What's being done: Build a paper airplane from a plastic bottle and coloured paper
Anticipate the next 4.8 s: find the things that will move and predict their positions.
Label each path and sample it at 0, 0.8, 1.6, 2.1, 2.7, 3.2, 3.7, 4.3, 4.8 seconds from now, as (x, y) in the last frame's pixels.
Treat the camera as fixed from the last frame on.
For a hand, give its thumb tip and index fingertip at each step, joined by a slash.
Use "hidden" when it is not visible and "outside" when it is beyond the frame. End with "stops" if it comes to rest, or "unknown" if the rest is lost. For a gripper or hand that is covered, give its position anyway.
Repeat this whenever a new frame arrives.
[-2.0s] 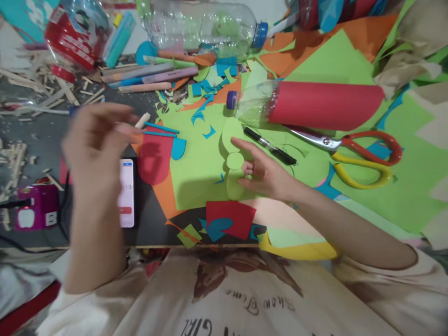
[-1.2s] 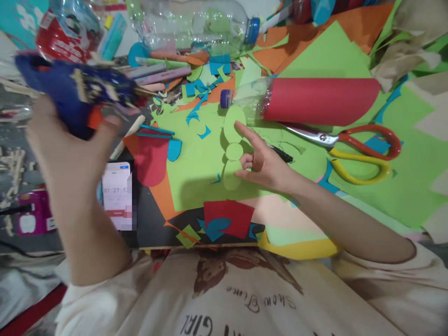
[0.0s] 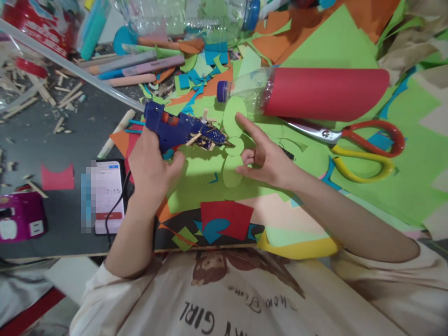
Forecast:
green paper propeller: (234, 147) (235, 145) (235, 146) (233, 147) (234, 147) (235, 145) (234, 146) (234, 149) (206, 135)
blue hot glue gun: (178, 131) (180, 132) (169, 129) (185, 135) (177, 136) (80, 105) (61, 120) (54, 127) (54, 127)
left hand: (176, 154)/(162, 134) (182, 152)/(165, 135) (167, 150)/(158, 139) (176, 153)/(167, 136) (173, 155)/(163, 137) (126, 153)/(60, 99) (84, 135)/(56, 123) (234, 166)/(231, 134) (207, 151)/(199, 119)
right hand: (229, 175)/(227, 114) (229, 172)/(230, 110) (230, 172)/(229, 111) (234, 171)/(227, 114) (230, 172)/(227, 113) (230, 172)/(230, 111) (234, 171)/(229, 110) (229, 174)/(226, 114) (261, 117)/(254, 72)

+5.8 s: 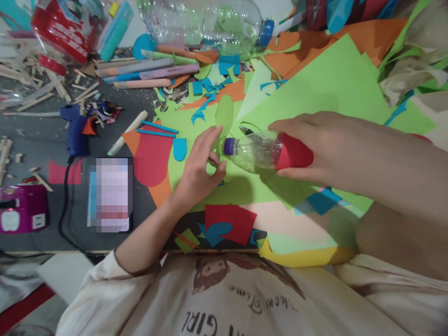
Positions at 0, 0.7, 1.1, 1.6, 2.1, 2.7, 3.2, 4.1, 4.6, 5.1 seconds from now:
green paper propeller: (222, 145) (223, 145) (225, 137) (222, 136) (218, 135) (225, 133) (228, 133) (195, 168) (211, 142) (211, 143)
plastic bottle wrapped in red paper: (301, 152) (301, 152) (303, 148) (300, 151) (300, 151) (303, 146) (306, 144) (277, 175) (289, 153) (289, 151)
left hand: (222, 161)/(225, 128) (225, 165)/(223, 125) (214, 166)/(227, 128) (201, 166)/(221, 125) (192, 157)/(215, 123) (209, 154)/(227, 135) (214, 161)/(227, 132) (168, 139)/(190, 105) (178, 141)/(210, 116) (194, 151)/(224, 127)
right hand: (282, 164)/(271, 135) (279, 166)/(270, 134) (280, 165)/(277, 124) (279, 163)/(274, 134) (277, 164)/(275, 136) (279, 166)/(278, 124) (284, 157)/(278, 125) (242, 185)/(243, 167) (266, 167)/(260, 140) (264, 166)/(257, 141)

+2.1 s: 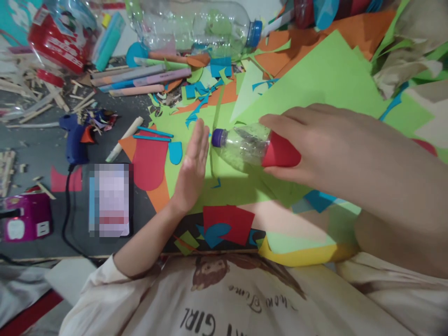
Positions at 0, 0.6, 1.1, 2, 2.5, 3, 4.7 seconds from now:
green paper propeller: (211, 138) (217, 136) (220, 135) (189, 172) (205, 145) (204, 146) (196, 170)
plastic bottle wrapped in red paper: (293, 150) (296, 145) (299, 143) (271, 175) (282, 152) (282, 150) (270, 171)
left hand: (185, 161)/(208, 127) (202, 158)/(219, 137) (208, 163)/(220, 135) (158, 145)/(181, 110) (169, 147)/(202, 120) (185, 155)/(216, 130) (166, 141)/(190, 116)
right hand: (271, 164)/(268, 136) (273, 165)/(270, 124) (277, 156)/(271, 125) (237, 186)/(238, 168) (260, 168)/(253, 140) (258, 166)/(251, 142) (252, 183)/(245, 167)

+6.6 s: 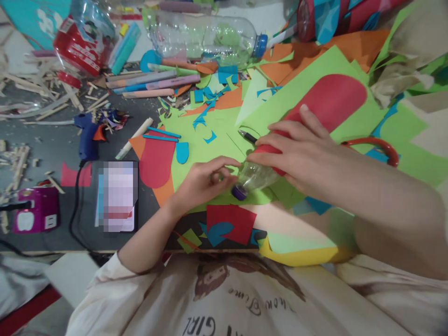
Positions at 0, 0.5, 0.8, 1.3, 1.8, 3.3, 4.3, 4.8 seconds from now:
green paper propeller: (237, 194) (232, 192) (230, 191) (240, 195) (243, 194) (245, 194) (245, 218) (246, 217)
plastic bottle wrapped in red paper: (298, 131) (231, 124) (227, 123) (230, 128) (231, 127) (235, 126) (235, 152) (235, 150)
black marker pen: (250, 138) (250, 138) (258, 138) (270, 145) (288, 138) (293, 140) stops
small blue paper fin: (183, 152) (183, 152) (183, 152) (183, 152) (183, 152) (254, 152) (255, 180) (255, 178)
left hand: (239, 179)/(237, 172) (229, 165)/(222, 139) (230, 164)/(224, 135) (226, 163)/(226, 135) (227, 164)/(227, 134) (240, 154)/(232, 153) (223, 175)/(227, 150) (114, 135)/(75, 133)
right hand: (277, 165)/(250, 167) (257, 138)/(233, 118) (257, 141)/(251, 134) (251, 151)/(242, 135) (273, 137)/(263, 145) (247, 168)/(247, 157) (246, 184)/(249, 186) (248, 182)/(249, 184)

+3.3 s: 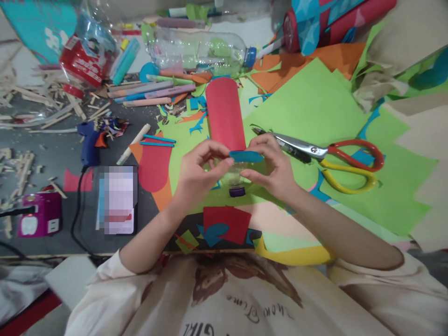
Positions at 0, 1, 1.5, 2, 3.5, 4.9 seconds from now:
green paper propeller: (237, 195) (237, 218) stops
blue hot glue gun: (90, 139) (90, 139) (94, 131) (82, 95) (158, 85) (179, 84)
plastic bottle wrapped in red paper: (227, 133) (227, 156) stops
small blue paper fin: (246, 156) (247, 182) stops
left hand: (233, 158)/(225, 158) (218, 177)/(221, 154) (115, 142)/(79, 141) (112, 123)/(86, 117) (180, 130)/(143, 103) (190, 121)/(163, 111)
right hand: (239, 171)/(239, 161) (239, 186)/(242, 187) (241, 184)/(242, 186) (240, 186)/(239, 186) (242, 185)/(243, 184) (240, 186)/(239, 186)

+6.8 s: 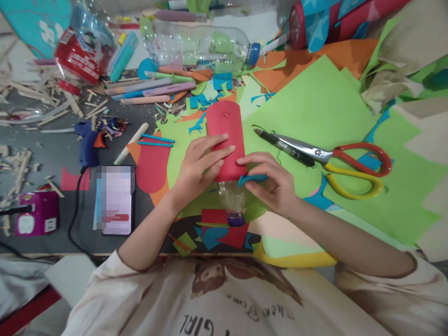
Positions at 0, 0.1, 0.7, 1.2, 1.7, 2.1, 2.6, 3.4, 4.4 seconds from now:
green paper propeller: (237, 224) (237, 223) (232, 224) (235, 229) (235, 229) (237, 229) (236, 229) (237, 229) (226, 208)
plastic bottle wrapped in red paper: (227, 158) (228, 157) (224, 158) (227, 164) (227, 164) (229, 164) (229, 164) (229, 164) (226, 135)
small blue paper fin: (253, 178) (260, 169) (259, 161) (263, 137) (230, 108) (230, 105) (229, 106) (225, 112) (211, 78)
left hand: (221, 160)/(233, 151) (219, 160)/(233, 150) (218, 166)/(226, 151) (221, 171)/(231, 157) (223, 172)/(232, 156) (226, 175)/(237, 156) (227, 175)/(239, 156) (229, 176)/(228, 145) (218, 157)/(209, 118)
right hand: (244, 181)/(246, 183) (250, 173)/(251, 175) (248, 164)/(251, 165) (248, 142)/(259, 147) (225, 115)/(245, 109) (226, 114)/(240, 106) (227, 116)/(235, 104) (235, 154)/(248, 145) (226, 184)/(238, 143)

